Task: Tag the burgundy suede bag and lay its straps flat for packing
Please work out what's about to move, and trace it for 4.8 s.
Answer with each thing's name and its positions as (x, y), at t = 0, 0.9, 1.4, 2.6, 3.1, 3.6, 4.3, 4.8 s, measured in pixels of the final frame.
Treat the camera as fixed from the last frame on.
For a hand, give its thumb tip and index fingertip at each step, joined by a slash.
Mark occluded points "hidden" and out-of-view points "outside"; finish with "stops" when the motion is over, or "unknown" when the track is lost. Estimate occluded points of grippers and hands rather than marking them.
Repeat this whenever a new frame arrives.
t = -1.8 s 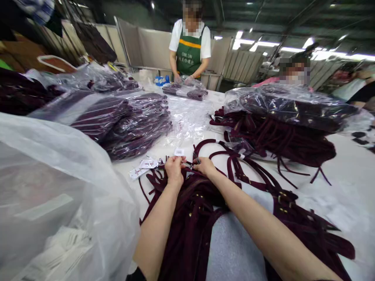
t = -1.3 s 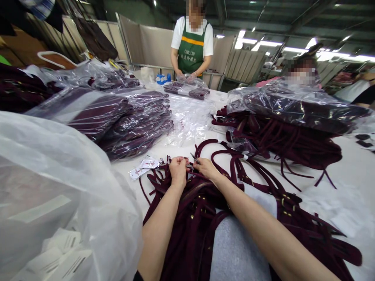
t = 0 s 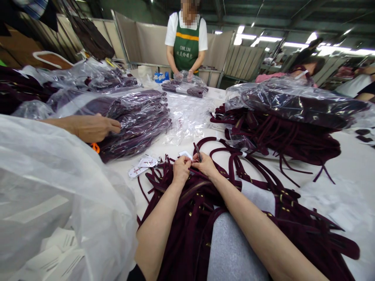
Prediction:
white barcode hang tag: (185, 155) (187, 158) (190, 159) (194, 155) (198, 153) (199, 152) (195, 165) (193, 165)
small metal thread snips: (198, 153) (202, 152) (203, 152) (206, 153) (209, 152) (207, 152) (198, 162) (199, 163)
left hand: (189, 161)/(191, 162) (185, 161)/(185, 161) (192, 158)/(188, 160) (199, 157)/(194, 161) (198, 158)/(193, 160) (194, 160)/(193, 161) (191, 158)/(191, 160) (188, 156)/(189, 159)
right hand: (192, 164)/(194, 159) (197, 159)/(195, 158) (195, 155)/(197, 158) (196, 157)/(199, 157) (200, 156)/(202, 156) (198, 157)/(202, 157) (196, 173)/(195, 164) (194, 171)/(199, 169)

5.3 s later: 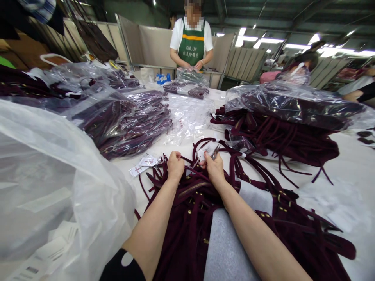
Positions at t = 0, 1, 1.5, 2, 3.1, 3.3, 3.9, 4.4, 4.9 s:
burgundy suede bag: (233, 234) (224, 259) hidden hidden (231, 249) (229, 238) (232, 242) stops
white barcode hang tag: (206, 152) (349, 179) outside hidden hidden hidden hidden hidden hidden
small metal thread snips: (216, 152) outside outside hidden hidden hidden hidden hidden hidden
left hand: (180, 161)/(182, 155) (194, 164)/(195, 163) unknown
right hand: (205, 152)/(207, 154) (351, 189)/(353, 192) outside outside (197, 171)/(196, 173) (197, 171)/(195, 174) (201, 159)/(194, 173) (192, 165)/(192, 177) (192, 167)/(193, 178)

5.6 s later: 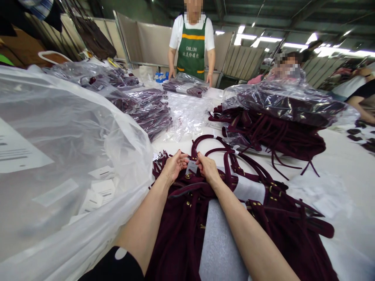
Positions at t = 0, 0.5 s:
left hand: (182, 153)/(189, 157) (185, 162)/(185, 160)
right hand: (197, 156)/(195, 166) (195, 167)/(198, 165)

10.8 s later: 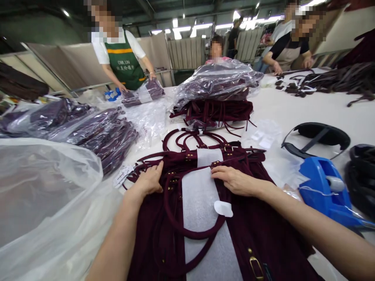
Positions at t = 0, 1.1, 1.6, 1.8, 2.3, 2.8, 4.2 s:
burgundy suede bag: (205, 215) (196, 203) (207, 209) (208, 209) (201, 206) (199, 192) (202, 229)
right hand: (224, 180)/(210, 180) (177, 158)/(175, 155) (180, 177)/(186, 179) (180, 176)/(185, 178) (219, 144)/(217, 141) (228, 157)/(231, 150) (252, 208)/(252, 196)

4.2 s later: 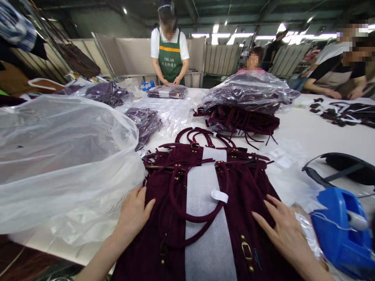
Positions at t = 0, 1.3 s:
burgundy suede bag: (206, 215) (222, 208)
left hand: (155, 196)/(151, 188) (158, 182)/(154, 178)
right hand: (258, 212)/(260, 203) (303, 195)/(295, 179)

